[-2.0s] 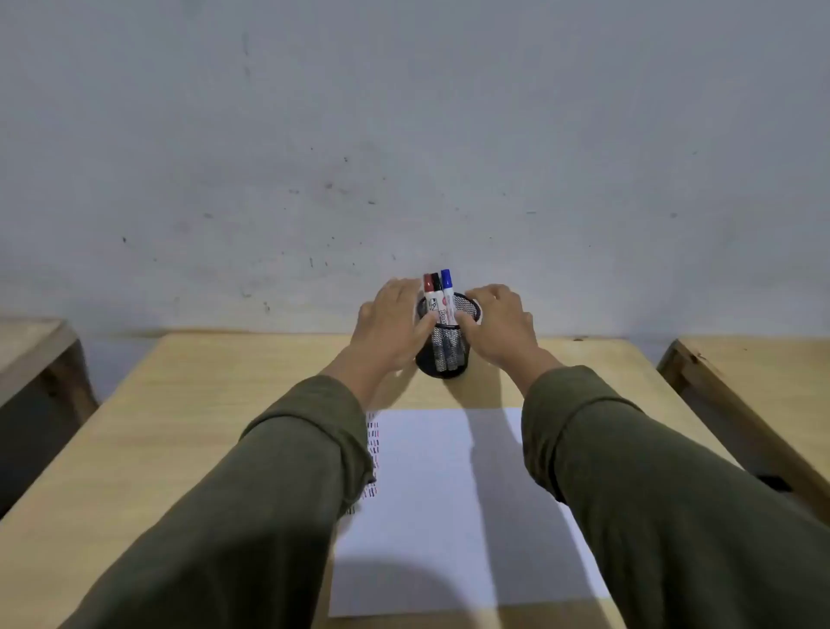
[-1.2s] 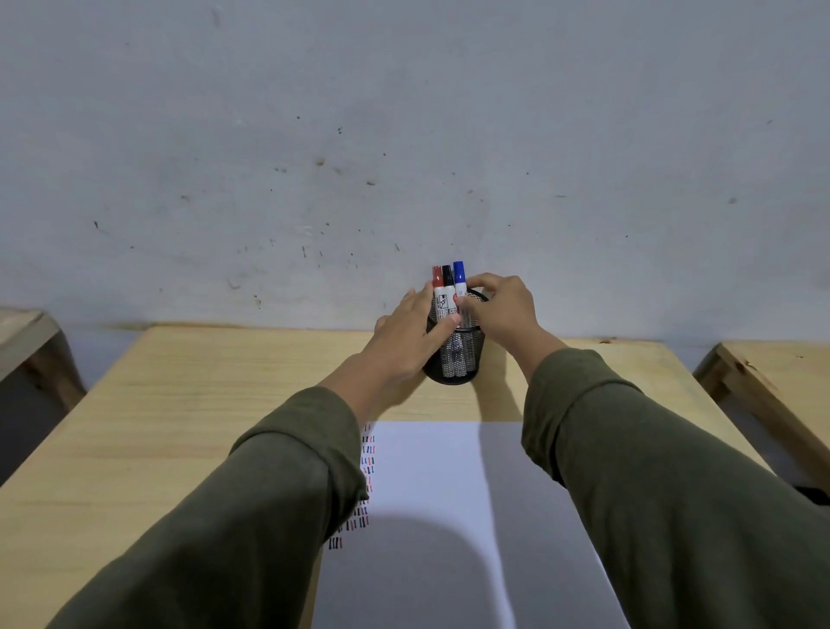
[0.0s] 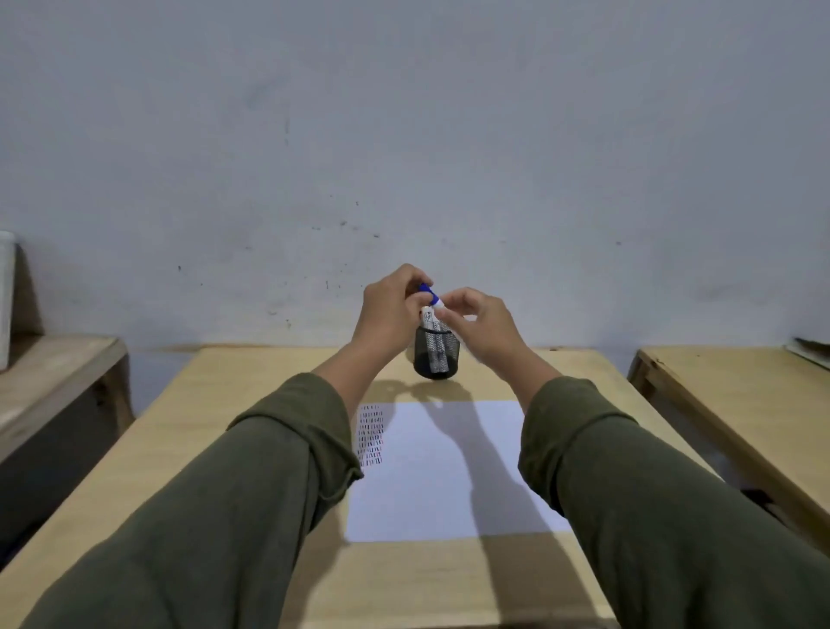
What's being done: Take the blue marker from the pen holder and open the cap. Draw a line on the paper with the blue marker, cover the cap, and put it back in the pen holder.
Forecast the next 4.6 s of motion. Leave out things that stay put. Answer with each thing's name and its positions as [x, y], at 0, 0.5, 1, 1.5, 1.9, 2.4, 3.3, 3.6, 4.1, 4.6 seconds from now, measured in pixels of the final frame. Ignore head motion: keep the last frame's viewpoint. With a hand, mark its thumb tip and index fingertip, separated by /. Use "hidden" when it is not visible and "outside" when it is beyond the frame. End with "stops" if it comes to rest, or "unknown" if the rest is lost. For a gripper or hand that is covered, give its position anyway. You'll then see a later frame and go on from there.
blue marker: [441, 309] [441, 339] [428, 318] [443, 330] [439, 340] [429, 343] [421, 400] [429, 420] [418, 441] [416, 442]
blue marker cap: [427, 292] [399, 344] [370, 327] [391, 334] [386, 345] [356, 342] [325, 430] [320, 439] stops
left hand: [422, 293]/[429, 286] [398, 346]/[396, 335] [370, 329]/[373, 321] [385, 328]/[389, 329] [378, 337]/[386, 341] [345, 325]/[359, 348] [332, 432]/[325, 417] [347, 455]/[324, 426] [367, 500]/[350, 469] [367, 499]/[352, 472]
right hand: [435, 310]/[435, 308] [438, 332]/[462, 327] [414, 314]/[411, 317] [431, 311]/[425, 327] [422, 325]/[420, 335] [415, 329]/[411, 338] [403, 383]/[395, 393] [399, 420]/[401, 417] [394, 444]/[394, 457] [392, 445]/[388, 460]

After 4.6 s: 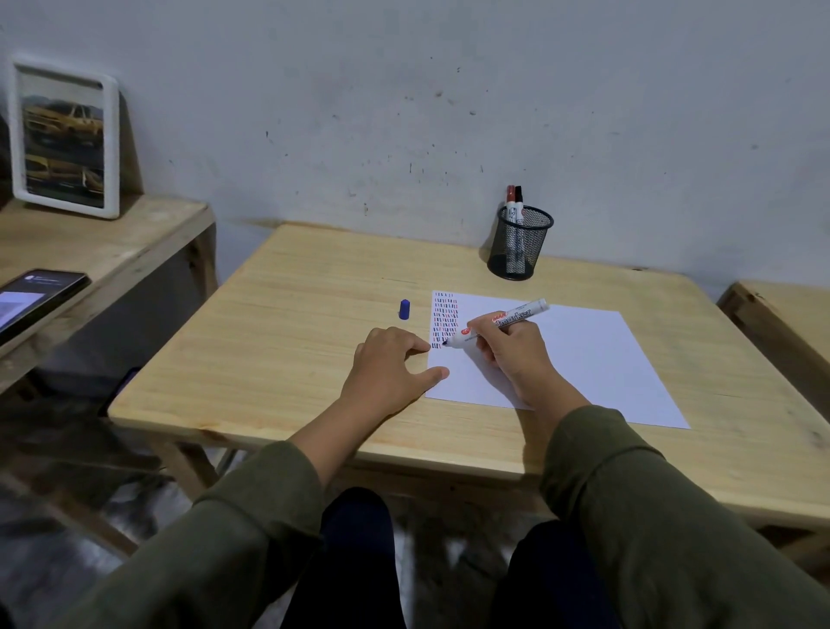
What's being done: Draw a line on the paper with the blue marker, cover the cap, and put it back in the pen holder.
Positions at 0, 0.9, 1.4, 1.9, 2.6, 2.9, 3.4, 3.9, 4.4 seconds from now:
blue marker: [498, 323] [509, 303] [518, 267] [520, 247] [527, 227] [504, 219] [526, 206] [553, 162] [537, 195]
blue marker cap: [405, 309] [405, 309] [426, 276] [455, 259] [468, 241] [451, 222] [527, 153] [560, 129] [536, 167]
left hand: [446, 365]/[430, 343] [401, 317]/[409, 285] [413, 273]/[426, 266] [442, 257]/[452, 254] [456, 238]/[466, 238] [441, 222]/[448, 216] [518, 169]/[517, 149] [525, 201]/[511, 186] [522, 215]/[513, 206]
right hand: [474, 322]/[469, 334] [483, 302]/[480, 307] [488, 268]/[485, 268] [491, 250]/[486, 249] [492, 230]/[488, 236] [509, 215]/[497, 214] [514, 216]/[514, 192] [545, 180]/[565, 116] [532, 208]/[531, 159]

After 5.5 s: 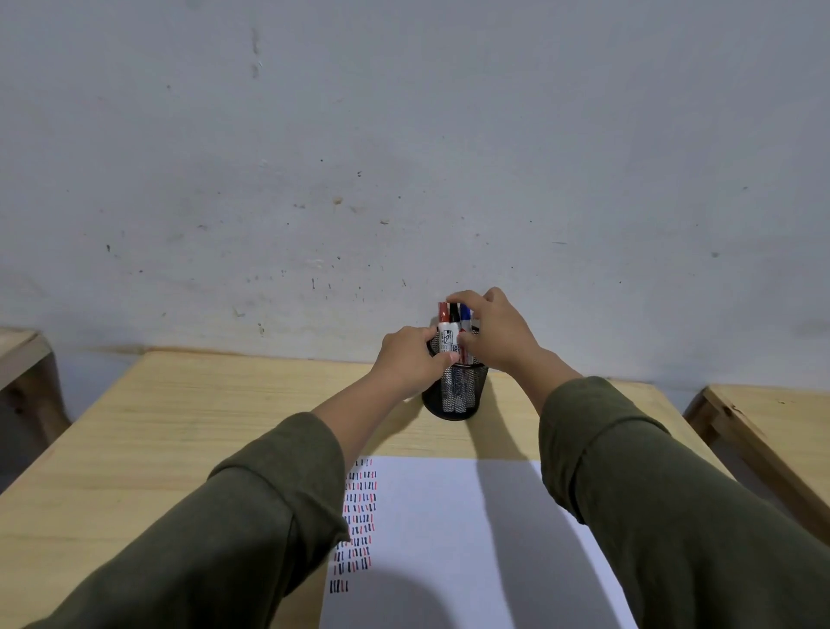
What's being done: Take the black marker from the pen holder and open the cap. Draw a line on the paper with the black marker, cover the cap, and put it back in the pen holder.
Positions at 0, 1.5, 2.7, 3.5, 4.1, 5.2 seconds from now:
black marker: [456, 353] [414, 563] [454, 627] outside outside outside
black marker cap: [454, 313] [378, 408] [384, 479] [333, 457] [282, 471] [293, 501]
left hand: [456, 350]/[445, 332] [362, 402]/[378, 397] [366, 466]/[382, 483] [324, 431]/[341, 445] [291, 473]/[300, 454] [317, 573]/[273, 506]
right hand: [462, 329]/[449, 295] [432, 400]/[445, 368] [423, 445]/[528, 376] [403, 434]/[386, 450] [414, 478]/[404, 484] [392, 529]/[393, 534]

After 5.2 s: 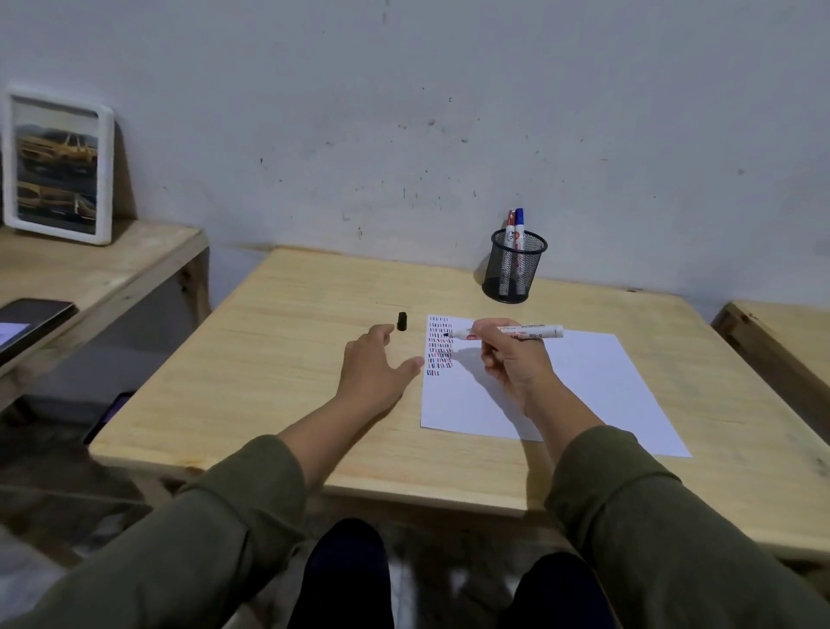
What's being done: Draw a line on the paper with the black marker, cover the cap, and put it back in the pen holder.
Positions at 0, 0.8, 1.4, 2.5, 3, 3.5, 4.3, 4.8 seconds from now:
black marker: [506, 333] [494, 357] [496, 357] [517, 294] [520, 267] [523, 253] [509, 239] [542, 203]
black marker cap: [402, 320] [402, 320] [402, 320] [416, 316] [443, 274] [458, 266] [464, 219] [563, 173]
left hand: [421, 359]/[387, 326] [440, 395]/[418, 362] [442, 396]/[419, 365] [407, 305]/[418, 304] [430, 273]/[441, 268] [450, 257]/[464, 266] [454, 219]/[469, 210] [500, 220]/[494, 210]
right hand: [473, 330]/[475, 328] [463, 355]/[465, 363] [464, 359]/[463, 366] [483, 294]/[484, 294] [482, 272]/[483, 267] [484, 260]/[486, 262] [522, 216]/[480, 225] [536, 212]/[572, 154]

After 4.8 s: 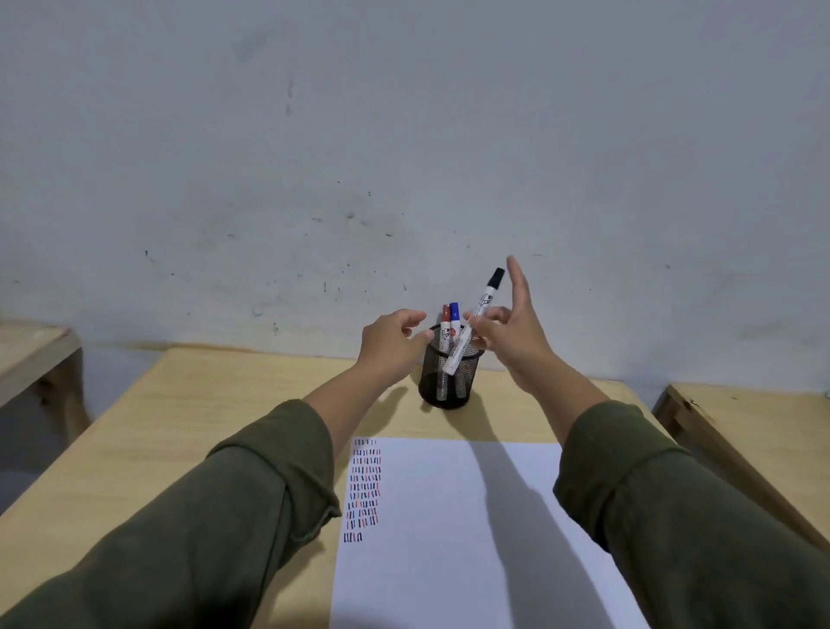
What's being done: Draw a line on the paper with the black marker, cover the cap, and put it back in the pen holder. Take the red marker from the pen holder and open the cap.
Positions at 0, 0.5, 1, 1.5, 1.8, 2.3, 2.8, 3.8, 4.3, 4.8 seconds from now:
black marker: [473, 324] [469, 321] [465, 340] [463, 355] stops
red marker: [444, 346] [444, 346] [444, 346] [441, 348] [446, 347] [460, 298] [433, 344] [445, 452] [450, 416] [426, 444]
black marker cap: [495, 278] [474, 287] [468, 313] stops
red marker cap: [446, 313] [446, 313] [446, 313] [441, 313] [446, 314] [468, 259] [444, 306] [373, 443] [393, 451] [356, 445]
left hand: [431, 329]/[424, 313] [439, 340]/[426, 328] [440, 342]/[439, 329] [440, 343]/[433, 327] [439, 344]/[430, 326] [435, 309]/[431, 305] [421, 325]/[426, 322] [361, 427]/[370, 439] [389, 456]/[400, 451] [352, 433]/[358, 439]
right hand: [470, 321]/[504, 257] [466, 322]/[469, 271] [456, 339]/[459, 296] [453, 335]/[441, 297] [439, 329]/[441, 305] [461, 276]/[490, 254] [427, 346]/[443, 318] [403, 439]/[417, 440] [416, 426]/[509, 380] [402, 427]/[394, 440]

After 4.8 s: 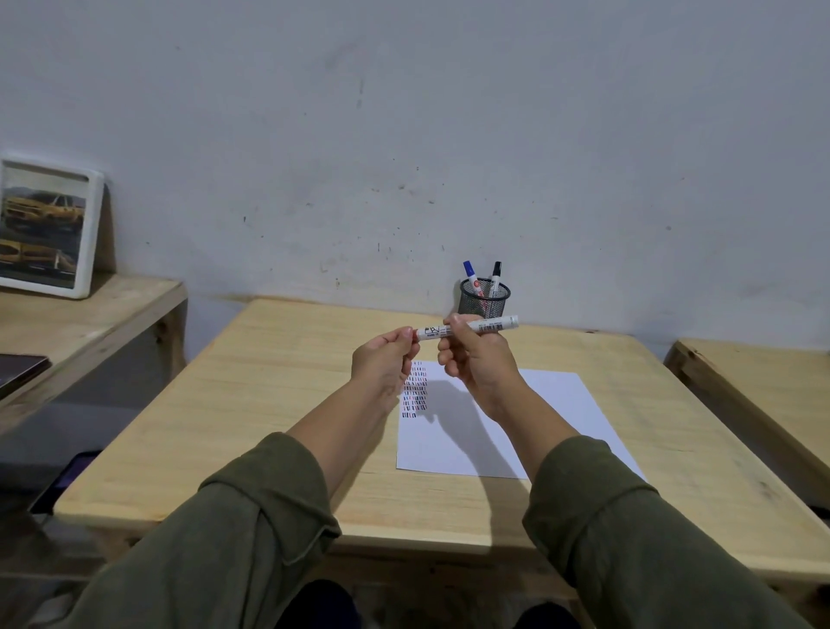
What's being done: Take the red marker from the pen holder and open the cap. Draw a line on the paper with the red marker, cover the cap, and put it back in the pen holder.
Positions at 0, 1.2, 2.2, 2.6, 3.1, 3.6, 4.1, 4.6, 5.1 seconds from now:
red marker: [467, 328] [469, 359] [464, 391] [464, 392] [477, 389] [482, 387] [487, 330] [484, 316] [489, 314]
red marker cap: [415, 336] [382, 366] [382, 366] [382, 366] [382, 366] [400, 346] [419, 324] [433, 314] [436, 313]
left hand: [411, 330]/[416, 331] [395, 371]/[369, 350] [411, 434]/[398, 411] [412, 435]/[399, 412] [395, 404]/[383, 386] [382, 367]/[393, 360] [412, 324]/[417, 318] [426, 308]/[434, 309] [432, 309]/[436, 305]
right hand: [449, 319]/[444, 326] [453, 354]/[448, 358] [439, 394]/[433, 400] [440, 393]/[433, 400] [451, 377]/[447, 388] [457, 377]/[453, 381] [457, 324]/[455, 322] [451, 313]/[450, 313] [447, 311]/[454, 313]

